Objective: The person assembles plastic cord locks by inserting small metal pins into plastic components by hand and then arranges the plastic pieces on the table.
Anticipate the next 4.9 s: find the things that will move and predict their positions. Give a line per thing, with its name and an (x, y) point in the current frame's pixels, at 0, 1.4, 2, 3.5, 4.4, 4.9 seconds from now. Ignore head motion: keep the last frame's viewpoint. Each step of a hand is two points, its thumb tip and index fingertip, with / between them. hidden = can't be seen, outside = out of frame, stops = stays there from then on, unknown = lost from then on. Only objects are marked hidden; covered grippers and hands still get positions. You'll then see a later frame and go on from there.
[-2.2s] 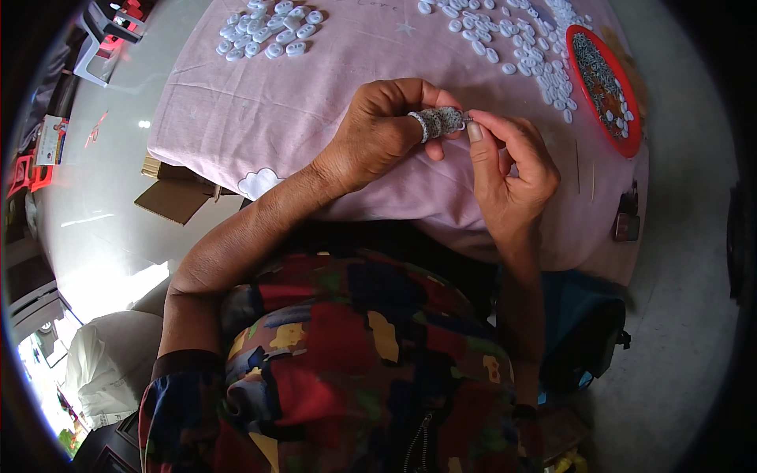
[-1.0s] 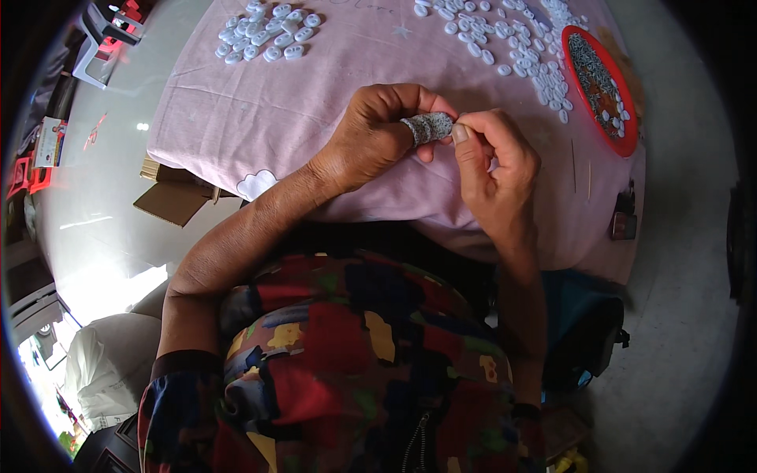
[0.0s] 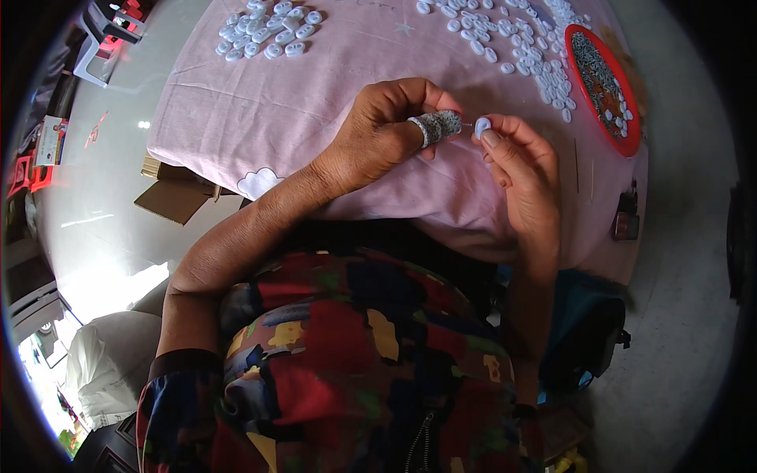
left hand: (442, 123)/(458, 119) (442, 132)/(460, 125) (438, 130)/(460, 123) (448, 120)/(464, 118) (448, 123)/(464, 127) (431, 145)/(461, 142)
right hand: (487, 132)/(480, 119) (480, 134)/(476, 120) (476, 132)/(473, 119) (459, 142)/(475, 111) (464, 148)/(477, 118) (477, 152)/(486, 120)

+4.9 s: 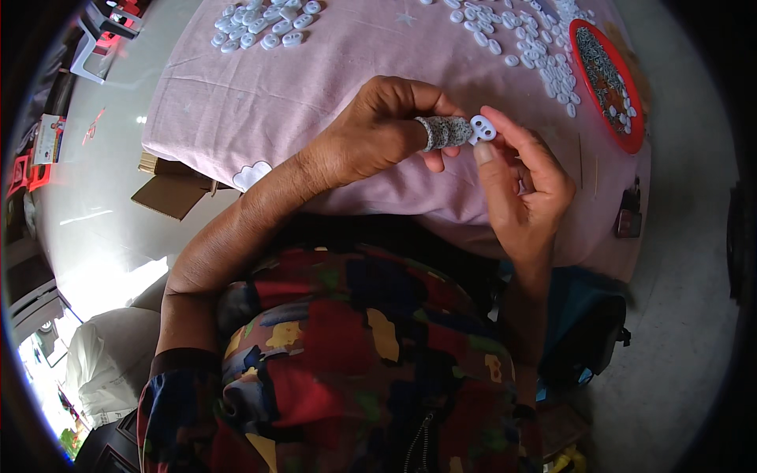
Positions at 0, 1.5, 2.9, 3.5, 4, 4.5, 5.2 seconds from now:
white oval cord lock housing: (483, 128) (482, 148) (475, 155) (475, 159) (476, 167) (474, 171) (469, 174)
left hand: (434, 137)/(465, 134) (450, 139)/(462, 146) (440, 149)/(463, 150) (444, 151)/(464, 150) (438, 162)/(465, 157) (439, 166)/(463, 155) (427, 166)/(458, 155)
right hand: (482, 145)/(492, 113) (474, 154)/(483, 119) (457, 162)/(486, 142) (454, 166)/(488, 159) (455, 172)/(488, 169) (454, 173)/(485, 172) (450, 182)/(483, 175)

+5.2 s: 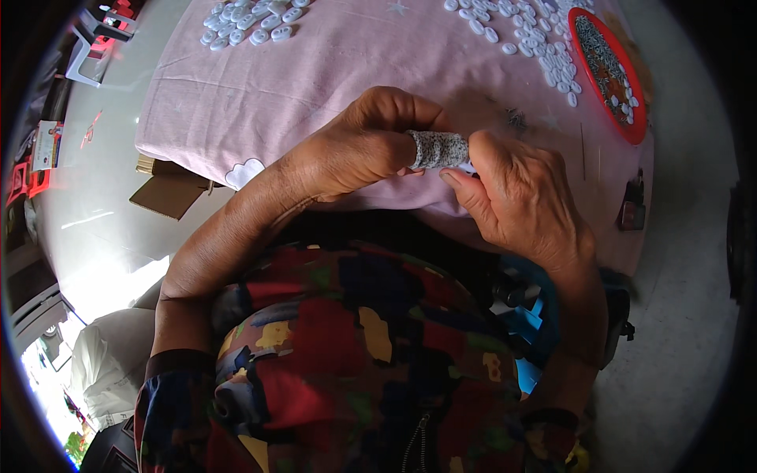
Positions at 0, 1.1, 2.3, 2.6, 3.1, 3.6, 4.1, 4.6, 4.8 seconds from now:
white oval cord lock housing: (467, 167) hidden hidden (471, 102) stops
small metal spring pin: hidden hidden (477, 113) (477, 116) (477, 115) (473, 122) (468, 117) (469, 130) (471, 132)
left hand: (424, 158)/(456, 147) (431, 133)/(455, 127) (440, 119)/(467, 112) (449, 122)/(465, 121) (441, 115)/(461, 118) (444, 130)/(467, 129) (429, 126)/(460, 123) (423, 140)/(465, 132) (428, 139)/(453, 133)
right hand: (448, 175)/(482, 168) (478, 116)/(487, 140) (490, 118)/(490, 114) (488, 125)/(495, 123) (488, 124)/(488, 114) (485, 127)/(490, 124) (481, 134)/(482, 126) (485, 130)/(490, 130) (471, 131)/(476, 128)

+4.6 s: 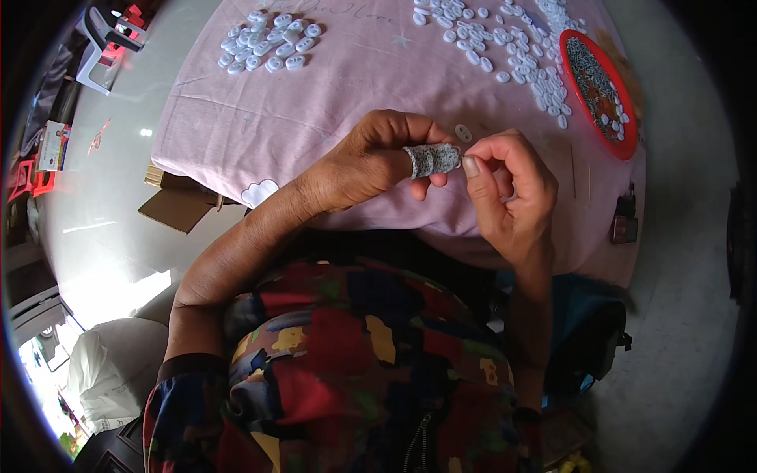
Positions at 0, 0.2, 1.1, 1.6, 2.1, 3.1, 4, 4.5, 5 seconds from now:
small metal spring pin: (461, 156) (463, 158) (470, 165) (471, 164) (473, 164) (483, 173) (477, 176) (474, 162) (444, 126)
left hand: (421, 166)/(458, 158) (425, 165)/(448, 160) (426, 170)/(459, 166) (442, 186)/(462, 180) (429, 172)/(456, 167) (433, 180)/(465, 165) (446, 173)/(469, 158) (429, 171)/(465, 158) (429, 135)/(434, 136)
right hand: (475, 156)/(480, 156) (463, 157)/(468, 155) (479, 172)/(481, 164) (477, 179)/(478, 174) (480, 170)/(479, 158) (484, 178)/(496, 169) (487, 181)/(494, 173) (483, 171)/(488, 155) (495, 142)/(494, 127)

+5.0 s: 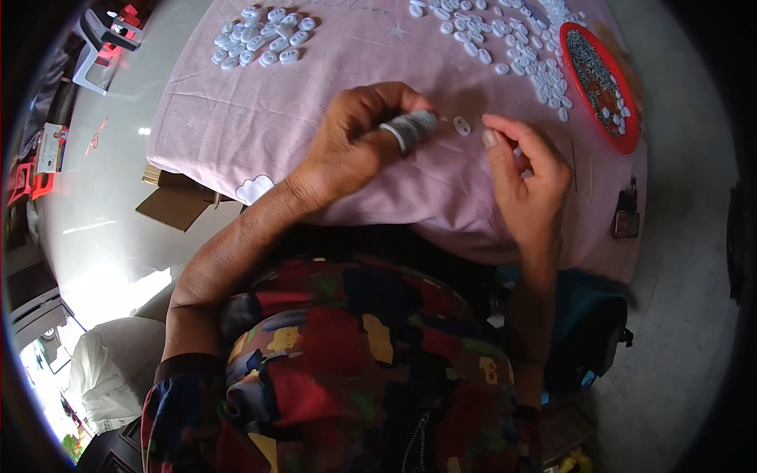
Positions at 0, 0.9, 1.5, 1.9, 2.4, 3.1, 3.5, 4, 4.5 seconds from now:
white oval cord lock housing: (461, 125) (481, 133) (478, 147) (479, 153) (471, 153) (467, 149) (466, 146) (461, 148) (454, 150)
small metal spring pin: (442, 118) (452, 132) (457, 139) (460, 142) (459, 150) (458, 148) hidden hidden hidden
left hand: (427, 127)/(432, 129) (433, 138)/(445, 137) (436, 139)/(446, 141) (416, 154)/(446, 147) (434, 160)/(446, 155) (429, 152)/(455, 142) (416, 150)/(450, 139) (417, 154)/(450, 141) (424, 139)/(448, 133)
right hand: (495, 134)/(494, 119) (490, 137)/(473, 121) (488, 146)/(476, 124) (480, 163)/(480, 127) (478, 161)/(476, 135) (476, 161)/(476, 134) (475, 159)/(476, 132) (469, 158)/(472, 133) (467, 155)/(465, 129)

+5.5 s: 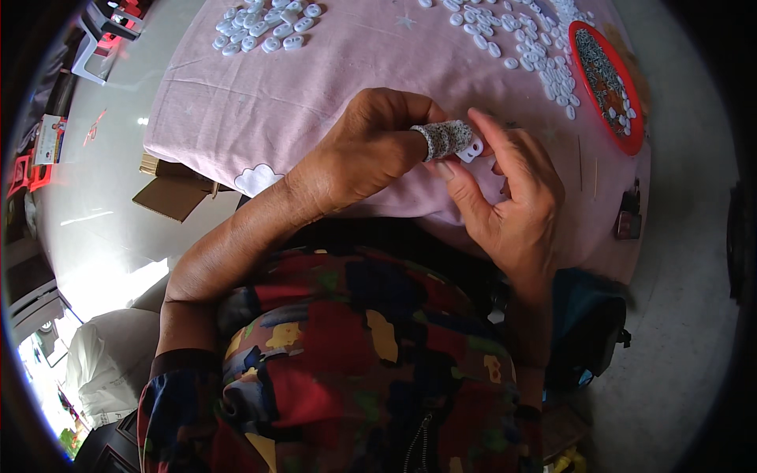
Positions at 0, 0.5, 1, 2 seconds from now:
white oval cord lock housing: (471, 149) (469, 157) (465, 160) (468, 167)
left hand: (439, 147)/(462, 142) (443, 150)/(457, 154) (446, 152)/(452, 157) (422, 157)/(457, 160)
right hand: (458, 161)/(475, 118) (447, 164)/(474, 148) (448, 169)/(483, 162) (448, 173)/(482, 168)

